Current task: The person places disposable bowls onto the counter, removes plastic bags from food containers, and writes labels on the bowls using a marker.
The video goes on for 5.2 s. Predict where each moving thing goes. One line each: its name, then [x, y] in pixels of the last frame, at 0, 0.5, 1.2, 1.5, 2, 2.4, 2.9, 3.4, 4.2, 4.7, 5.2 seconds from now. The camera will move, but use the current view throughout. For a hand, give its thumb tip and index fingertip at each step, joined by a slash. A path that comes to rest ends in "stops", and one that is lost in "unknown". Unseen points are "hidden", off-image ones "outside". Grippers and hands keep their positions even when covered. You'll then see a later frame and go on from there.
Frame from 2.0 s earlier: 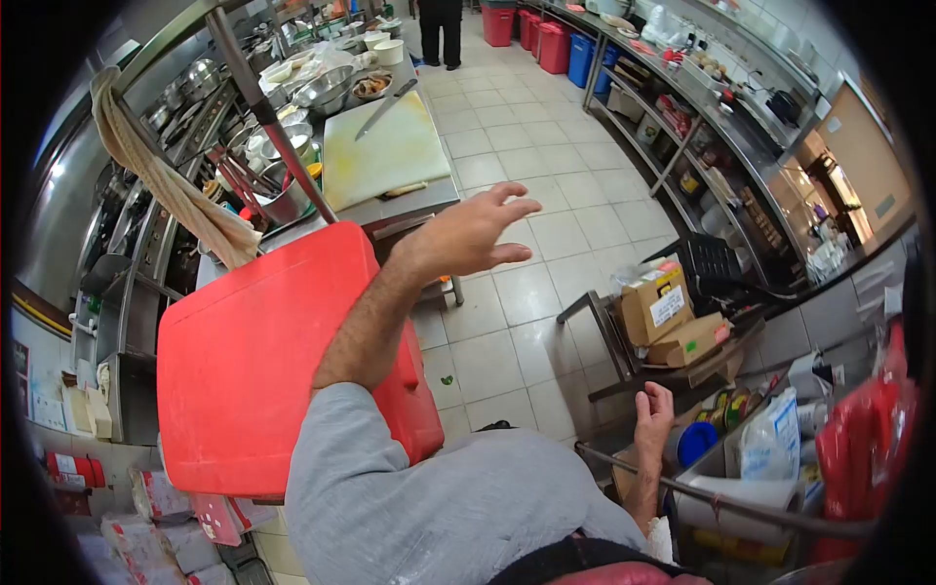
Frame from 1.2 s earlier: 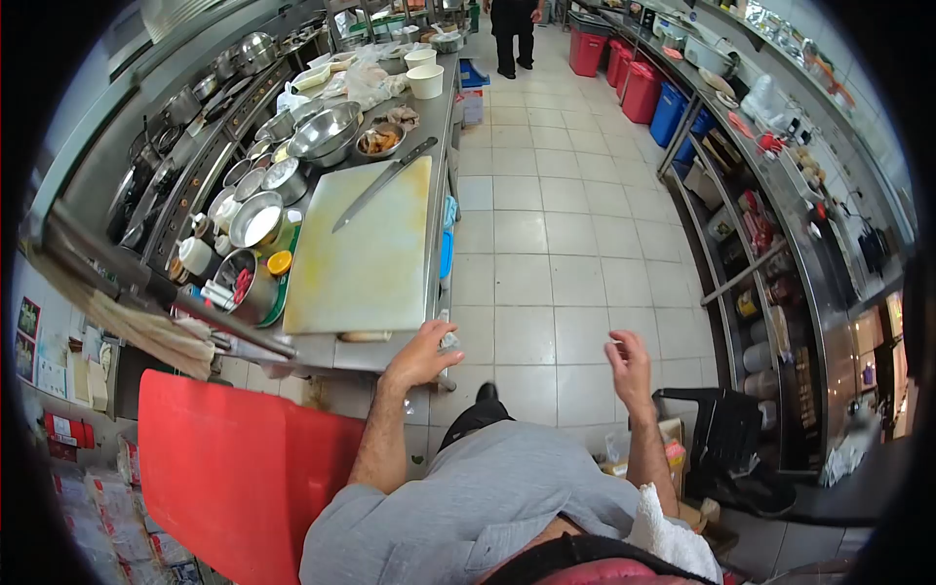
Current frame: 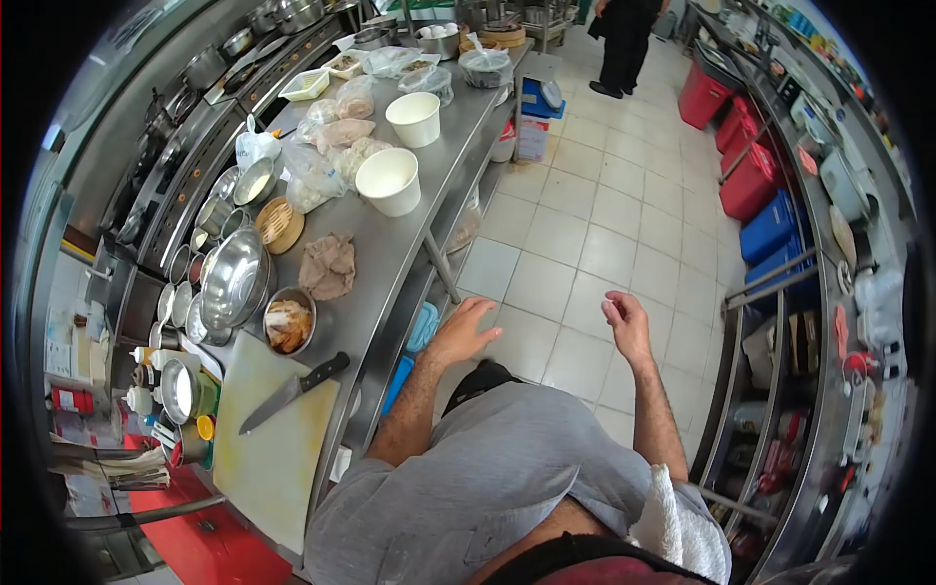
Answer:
left hand: [496, 333]/[490, 305] [513, 153]/[507, 144] [495, 54]/[486, 56] [497, 62]/[491, 62] [497, 56]/[492, 57] [493, 59]/[490, 56] [474, 59]/[472, 56] [478, 61]/[472, 62] [488, 69]/[481, 78] [482, 72]/[481, 80] [460, 69]/[460, 72]
right hand: [604, 305]/[607, 299] [574, 191]/[576, 196] [503, 54]/[503, 51] [501, 59]/[501, 57] [501, 56]/[502, 55] [497, 63]/[499, 60] [500, 62]/[498, 58] [495, 64]/[495, 54] [504, 68]/[501, 59] [498, 84]/[497, 82] [509, 72]/[514, 72]

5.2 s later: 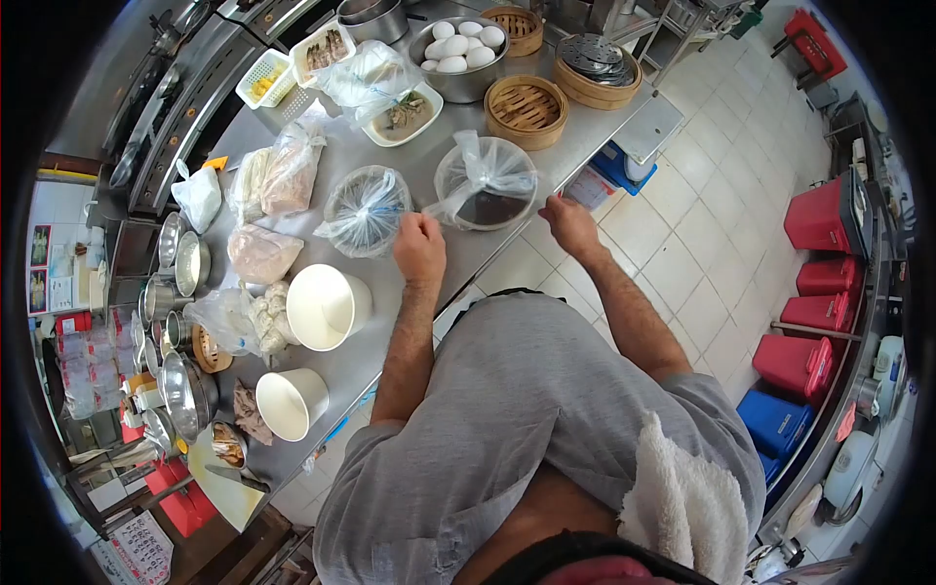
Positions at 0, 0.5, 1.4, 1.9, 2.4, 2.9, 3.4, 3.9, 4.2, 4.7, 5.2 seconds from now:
round plastic tub of dark broth: [486, 186] [487, 180] [508, 184] [508, 182] [517, 183] [522, 192] [496, 189] [484, 164] stops
round plastic tub of dark broth: [367, 212] [367, 212] [367, 212] [367, 212] [367, 212] [367, 212] [367, 212] [367, 212] [367, 212] [386, 218] [386, 218]
clear knotted plastic bag: [480, 178] [474, 169] [481, 177] [489, 170] [495, 149] [496, 142] [443, 122] [415, 137] stops
clear knotted plastic bag: [363, 214] [363, 214] [363, 214] [363, 214] [363, 214] [363, 214] [363, 214] [366, 209] [368, 209] [385, 220] [391, 216]
left hand: [427, 216]/[425, 224] [431, 178]/[432, 171] [448, 213]/[431, 182] [456, 197]/[455, 192] [463, 165]/[455, 172] [453, 145]/[444, 149] [412, 124]/[383, 120] [375, 234]/[358, 234] [373, 231]/[364, 232] [409, 253]/[392, 252] [404, 246]/[393, 254]
right hand: [541, 212]/[552, 212] [525, 147]/[516, 145] [539, 175]/[538, 172] [538, 183]/[541, 182] [546, 190]/[542, 186] [556, 190]/[543, 187] [523, 189]/[518, 178] [504, 176]/[524, 155] [401, 236]/[401, 213] [407, 247]/[414, 239] [414, 245]/[417, 239]

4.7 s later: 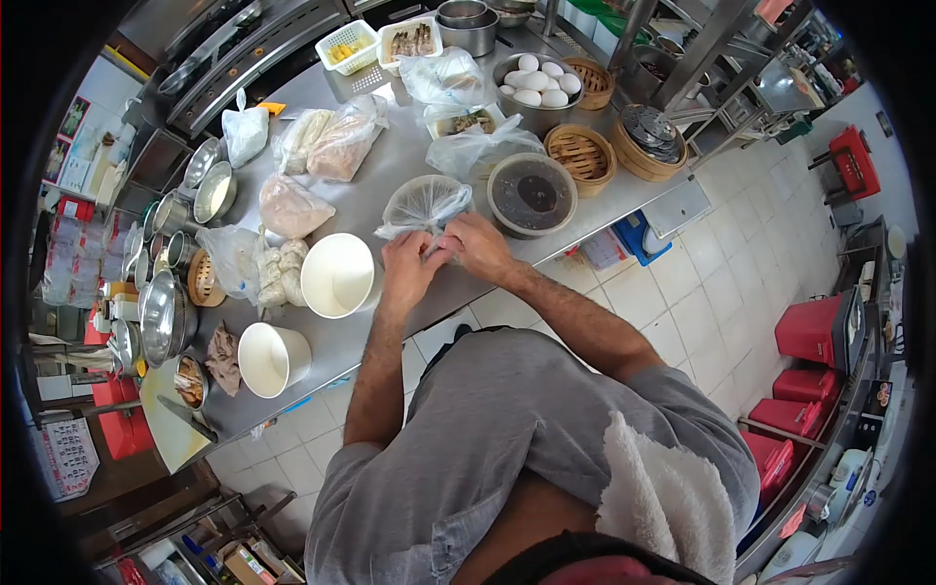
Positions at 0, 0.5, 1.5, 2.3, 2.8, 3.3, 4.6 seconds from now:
round plastic tub of dark broth: [429, 214] [430, 214] [443, 227] stops
clear knotted plastic bag: [427, 215] [433, 214] [437, 221] [444, 228] [445, 231] [447, 235] [439, 215]
left hand: [443, 251]/[428, 245] [439, 244]/[428, 248] [417, 250]/[406, 254] [421, 281]/[399, 266] [432, 270]/[422, 268] [432, 278]/[428, 276] [401, 226]/[396, 217]
right hand: [443, 245]/[452, 240] [449, 246]/[453, 242] [464, 267]/[460, 259] [489, 278]/[490, 267] [468, 282]/[479, 264] [464, 288]/[472, 280] [466, 259]/[477, 238]

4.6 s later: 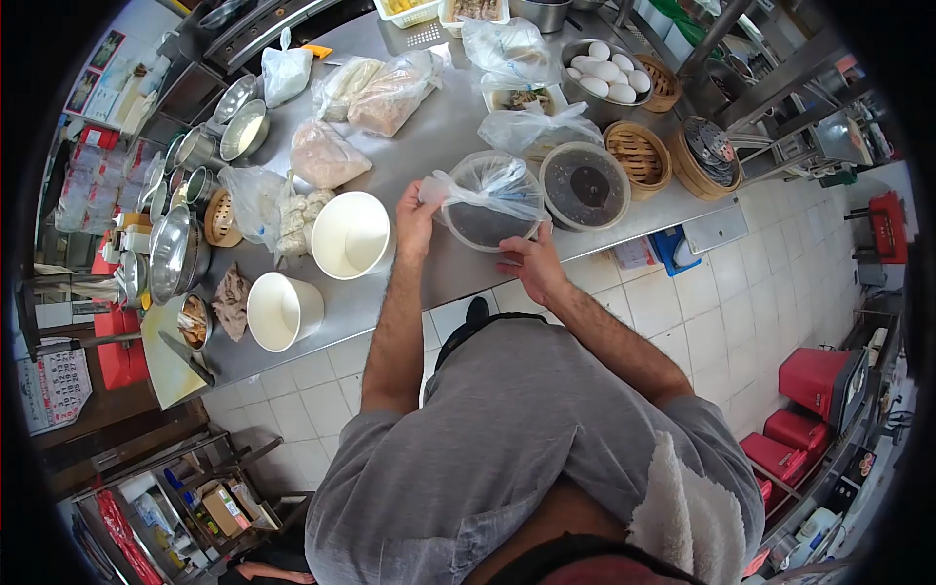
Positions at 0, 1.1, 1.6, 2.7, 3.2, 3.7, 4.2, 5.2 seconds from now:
round plastic tub of dark broth: [491, 202] [500, 223] [501, 231] [507, 238] [503, 231] [462, 187] [449, 182] [449, 182]
clear knotted plastic bag: [535, 132] [535, 132] [535, 132] [535, 132] [535, 132] [535, 132] [535, 132] [312, 285]
clear knotted plastic bag: [480, 187] [499, 182] [508, 183] [470, 200] [459, 266] [473, 272] [450, 289] [362, 414]
left hand: [441, 194]/[438, 184] [476, 177]/[476, 173] [505, 199]/[503, 178] [480, 275]/[466, 216] [472, 274]/[460, 258] [475, 297]/[466, 287] [457, 323]/[450, 306] [384, 440]/[359, 409]
right hand: [506, 241]/[521, 221] [534, 251]/[540, 213] [538, 252]/[538, 214] [537, 269]/[548, 237] [531, 266]/[534, 225] [486, 217]/[491, 183] [527, 162]/[527, 114] [314, 254]/[287, 231]

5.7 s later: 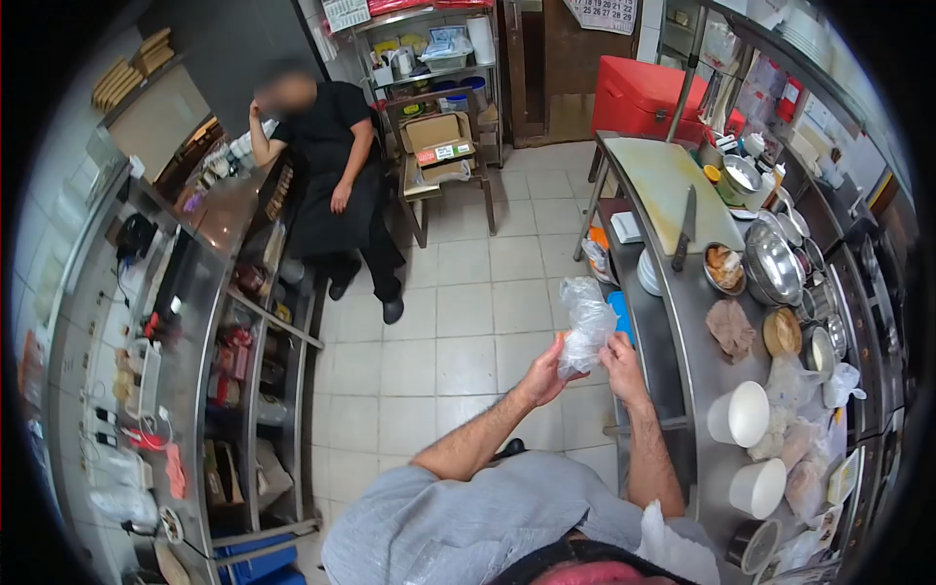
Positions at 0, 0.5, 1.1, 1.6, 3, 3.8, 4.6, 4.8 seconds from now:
clear knotted plastic bag: [588, 314] [531, 202] [520, 116] [536, 76] [632, 46] [712, 89] hidden hidden
clear knotted plastic bag: [576, 351] [525, 216] [513, 111] [534, 70] [629, 42] [711, 86] hidden hidden
left hand: [558, 336]/[586, 332] [528, 206]/[523, 201] [513, 119]/[512, 113] [536, 73]/[533, 65] [629, 48]/[633, 42] [710, 86]/[714, 86] [704, 59]/[715, 62] [669, 43]/[679, 44]
right hand: [603, 349]/[600, 339] [537, 217]/[534, 206] [516, 99]/[515, 88] [533, 70]/[537, 67] [630, 40]/[635, 42] [689, 64]/[694, 65] [645, 47]/[646, 48] [610, 40]/[610, 40]

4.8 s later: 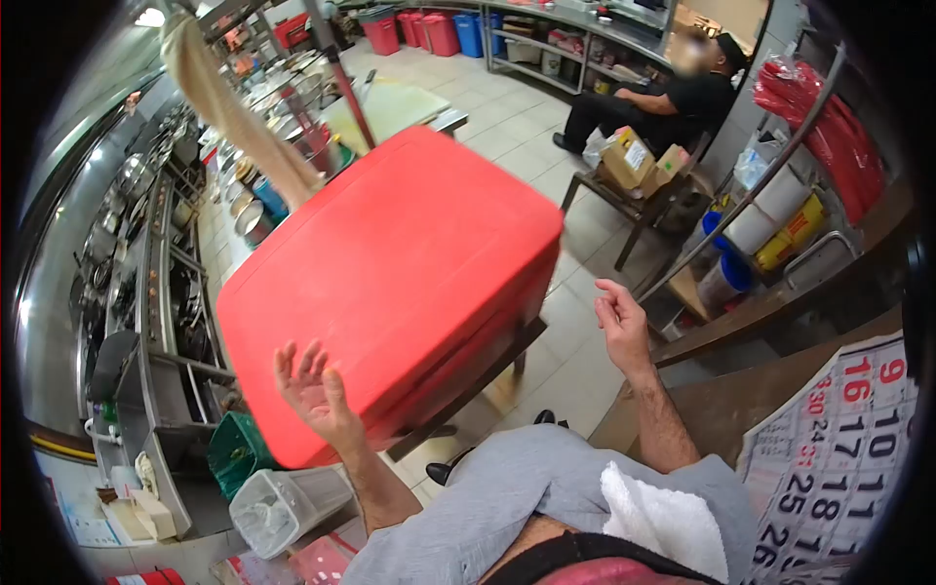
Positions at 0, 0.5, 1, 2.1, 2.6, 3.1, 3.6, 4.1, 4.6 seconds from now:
left hand: [330, 364]/[277, 347] [549, 194]/[513, 170] [573, 123]/[542, 115] [473, 35]/[461, 34] [449, 71]/[438, 71] [434, 82]/[426, 86] [457, 34]/[451, 34] [459, 45]/[454, 49] [475, 19]/[472, 20]
right hand: [598, 299]/[594, 283] [627, 207]/[623, 193] [647, 208]/[645, 204] [535, 73]/[536, 77] [502, 51]/[504, 53] [496, 31]/[498, 34] [509, 12]/[510, 14] outside outside

